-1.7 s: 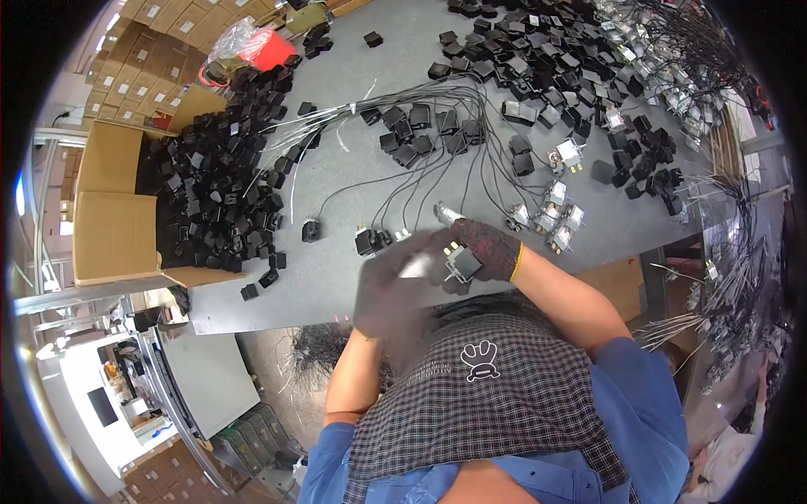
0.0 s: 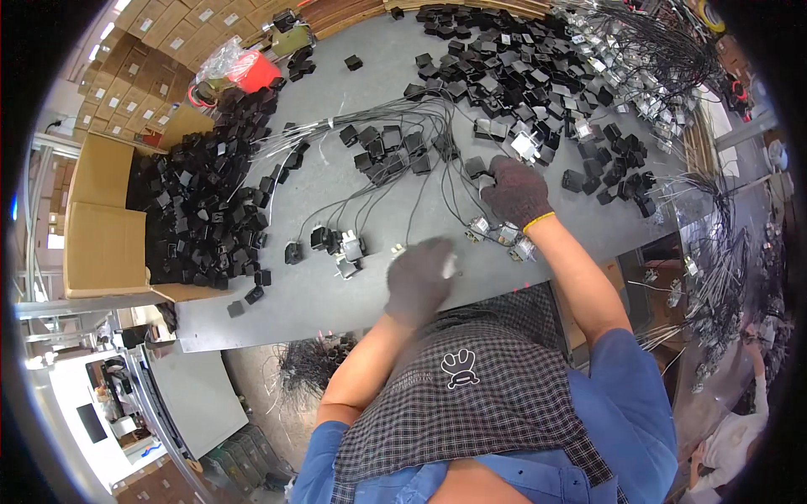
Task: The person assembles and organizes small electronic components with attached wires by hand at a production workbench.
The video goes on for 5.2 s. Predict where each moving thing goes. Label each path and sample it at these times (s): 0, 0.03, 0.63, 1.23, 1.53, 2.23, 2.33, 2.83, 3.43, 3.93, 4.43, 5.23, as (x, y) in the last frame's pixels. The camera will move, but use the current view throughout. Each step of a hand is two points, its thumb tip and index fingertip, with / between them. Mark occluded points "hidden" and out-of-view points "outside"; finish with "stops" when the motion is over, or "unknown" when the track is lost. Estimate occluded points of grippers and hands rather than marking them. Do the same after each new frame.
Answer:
silver switch with black wire: (479, 228) (479, 228) (475, 229) (465, 234) (434, 245) (418, 248) (416, 250) (398, 257) (393, 249) (382, 250) (398, 258) (404, 253)
silver switch with black wire: (522, 249) (522, 249) (522, 249) (522, 249) (547, 218) (548, 204) (548, 201) (509, 249) stops
silver switch with black wire: (507, 234) (507, 234) hidden hidden hidden (533, 197) (533, 194) (499, 230) stops
silver switch with black wire: (535, 224) (535, 224) (535, 224) (535, 224) (548, 196) (549, 181) (548, 178) (525, 204) stops
silver switch with black wire: (513, 200) (513, 200) (513, 200) (513, 200) (521, 186) (515, 169) stops
black plastic cover: hidden hidden (483, 256) (473, 203) (473, 203) (473, 203) (473, 203) (471, 194) (466, 191) (446, 248) (416, 259) (410, 260)
left hand: (446, 260)/(439, 231) (455, 262)/(447, 230) (465, 238)/(471, 220) (457, 237)/(453, 222) (421, 236)/(434, 214) (432, 251)/(419, 225) (429, 250)/(416, 223) (409, 262)/(404, 237) (405, 260)/(402, 234) (384, 255)/(398, 236) (416, 278)/(408, 247) (420, 277)/(412, 250)
right hand: (491, 190)/(494, 172) (491, 191)/(494, 172) (492, 251)/(487, 234) (486, 259)/(495, 220) (501, 236)/(510, 204) (491, 226)/(503, 193) (494, 221)/(506, 192) (484, 228)/(487, 207) (474, 204)/(483, 177) (480, 240)/(469, 227) (442, 224)/(424, 223) (423, 238)/(415, 243)

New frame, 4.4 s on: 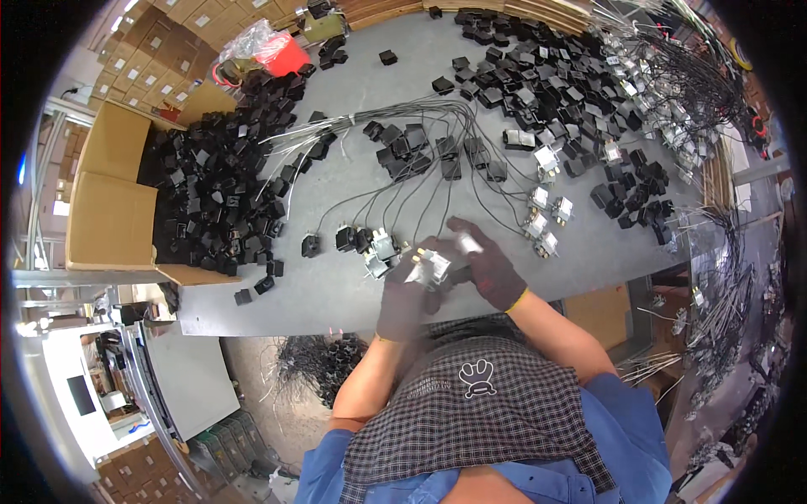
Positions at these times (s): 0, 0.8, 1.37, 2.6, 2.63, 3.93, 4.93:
silver switch with black wire: (434, 266) (443, 263) (447, 282) (454, 255) (454, 253) hidden (434, 259)
silver switch with black wire: (546, 244) (546, 244) (546, 244) (546, 244) (546, 244) (546, 244) (427, 302)
black plastic cover: (458, 270) (450, 271) (451, 284) (456, 251) (456, 247) hidden (436, 264)
black plastic cover: hidden hidden hidden hidden hidden (574, 180) (519, 248)
left hand: (435, 283)/(430, 251) (442, 283)/(434, 255) (431, 300)/(444, 267) (400, 239)/(399, 220) (406, 237)/(403, 218) (416, 255)/(415, 231) (399, 292)/(395, 254)
right hand: (468, 231)/(448, 228) (447, 243)/(436, 247) (424, 231)/(407, 256) (445, 230)/(436, 256) (452, 230)/(439, 254) (568, 189)/(574, 174) (507, 261)/(510, 226)

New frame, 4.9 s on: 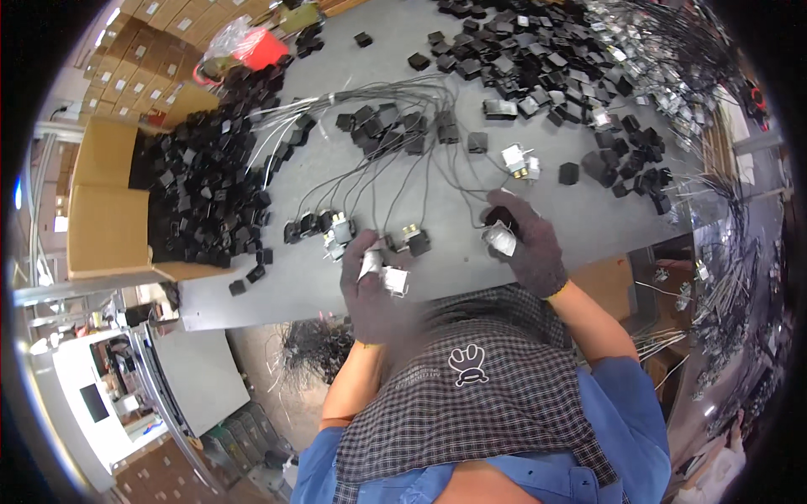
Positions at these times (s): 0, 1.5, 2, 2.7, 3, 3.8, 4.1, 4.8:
silver switch with black wire: (393, 280) (402, 282) (347, 254) (370, 269) stops
silver switch with black wire: (501, 221) (501, 221) (501, 221) (490, 238) (447, 239) (414, 259) (413, 255) (406, 277)
black plastic cover: (499, 220) (412, 287) (351, 258) (374, 272) stops
black plastic cover: (569, 174) (569, 174) (569, 174) (558, 203) (538, 228) (449, 261) (444, 262) (425, 252)
left hand: (373, 271)/(374, 234) (403, 302)/(401, 265) (339, 264)/(320, 243) (490, 253)/(475, 224) (443, 250)/(425, 212) (408, 256)/(431, 240) (409, 251)/(428, 237) (413, 256)/(420, 241)
right hand: (489, 235)/(491, 199) (389, 252)/(375, 254) (582, 174)/(583, 154) (561, 204)/(554, 186) (540, 222)/(530, 218) (452, 267)/(433, 242) (451, 257)/(438, 247) (453, 230)/(435, 240)

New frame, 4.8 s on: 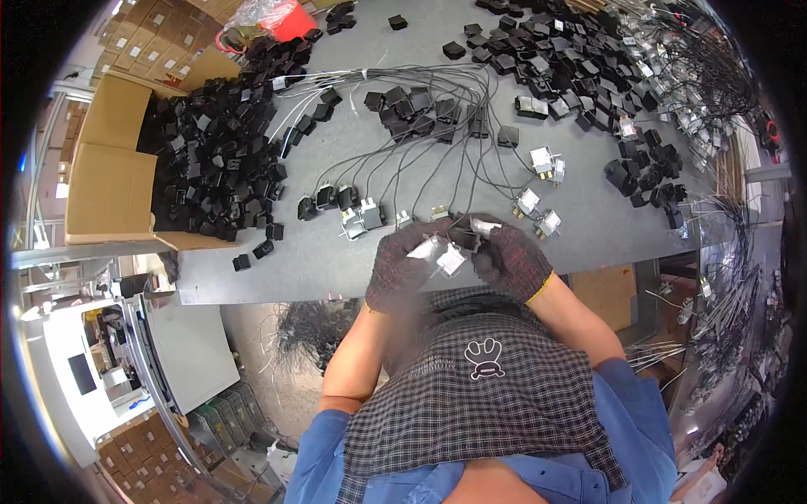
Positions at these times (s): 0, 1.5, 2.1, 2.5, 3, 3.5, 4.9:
silver switch with black wire: (450, 260) (461, 264) (346, 198) (367, 193) stops
silver switch with black wire: (549, 223) (549, 223) (549, 223) (549, 223) (549, 223) (549, 223) (439, 280)
black plastic cover: (464, 237) (467, 269) (349, 199) (368, 197) stops
black plastic cover: (508, 136) (508, 136) (508, 136) (508, 136) (538, 113) (576, 203) (462, 286)
left hand: (440, 242)/(447, 227) (462, 284)/(470, 236) (355, 225)/(350, 197) (487, 260)/(492, 223) (466, 224)/(458, 195) (511, 247)/(514, 222) (436, 279)/(443, 255)
right hand: (481, 220)/(460, 228) (439, 227)/(420, 243) (567, 179)/(559, 164) (536, 138)/(532, 118) (530, 124)/(535, 108) (572, 202)/(566, 191) (458, 251)/(445, 264)

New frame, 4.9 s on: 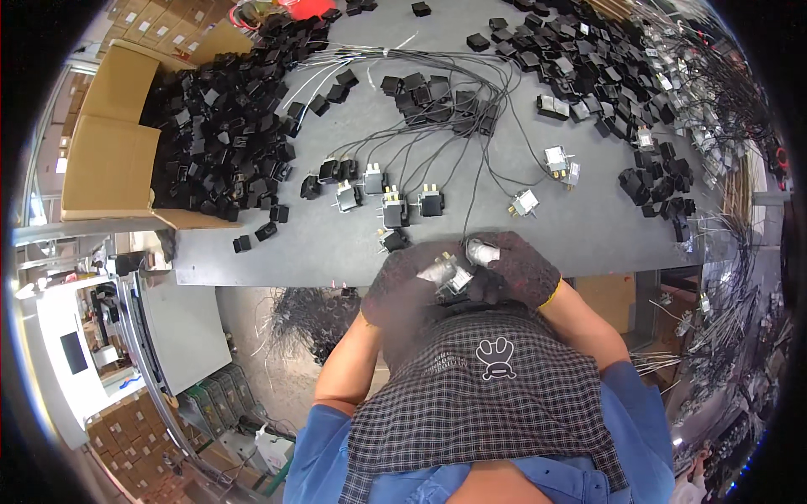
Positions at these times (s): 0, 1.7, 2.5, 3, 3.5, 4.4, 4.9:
silver switch with black wire: (455, 276) (460, 253) (403, 197) (410, 201) (404, 211) (411, 209) (411, 209)
black plastic cover: (477, 283) (466, 262) (405, 203) (413, 206) (405, 220) (409, 218) hidden
black plastic cover: (560, 110) (560, 110) (586, 112) (600, 113) (606, 146) (541, 227) (539, 227)
black plastic cover: (546, 105) (546, 105) (549, 105) (582, 119) (572, 131) stops
left hand: (449, 274)/(457, 250) (447, 279)/(455, 237) (384, 213)/(377, 189) (403, 224)/(389, 191) (388, 218)/(376, 198) (383, 218)/(373, 185) (438, 253)/(444, 221)
right hand: (473, 247)/(458, 259) (443, 235)/(426, 229) (551, 116)/(548, 100) (592, 116)/(599, 99) (623, 142)/(606, 133) (550, 204)/(542, 187) (552, 202)/(545, 187)

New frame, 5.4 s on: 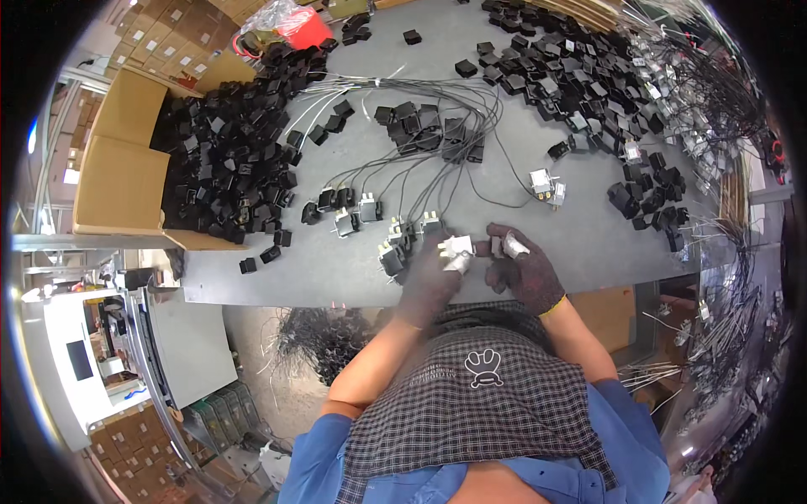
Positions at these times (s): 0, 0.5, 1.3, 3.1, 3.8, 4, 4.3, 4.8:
silver switch with black wire: (458, 247) (404, 237) (425, 258) (417, 243) (395, 232) stops
pair of wired silver switches: (546, 186) (546, 186) (546, 186) (546, 186) (546, 186) (546, 186) (520, 223) (499, 225)
black plastic cover: (498, 247) (481, 243) (458, 274) (422, 247) (397, 237) stops
black plastic cover: (557, 150) (557, 150) (557, 150) (557, 150) (568, 154) (570, 180) (540, 225) (526, 236)
left hand: (465, 259)/(456, 235) (391, 228)/(401, 217) (416, 266)/(424, 240) (406, 258)/(408, 227) (449, 258)/(445, 233) (469, 258)/(470, 230) (511, 260)/(511, 235) (491, 258)/(488, 235)
right hand: (511, 238)/(492, 230) (499, 231)/(473, 228) (456, 247)/(443, 261) (455, 208)/(435, 213) (570, 164)/(574, 148) (571, 188)/(578, 174) (544, 231)/(542, 213) (541, 219)/(529, 209)

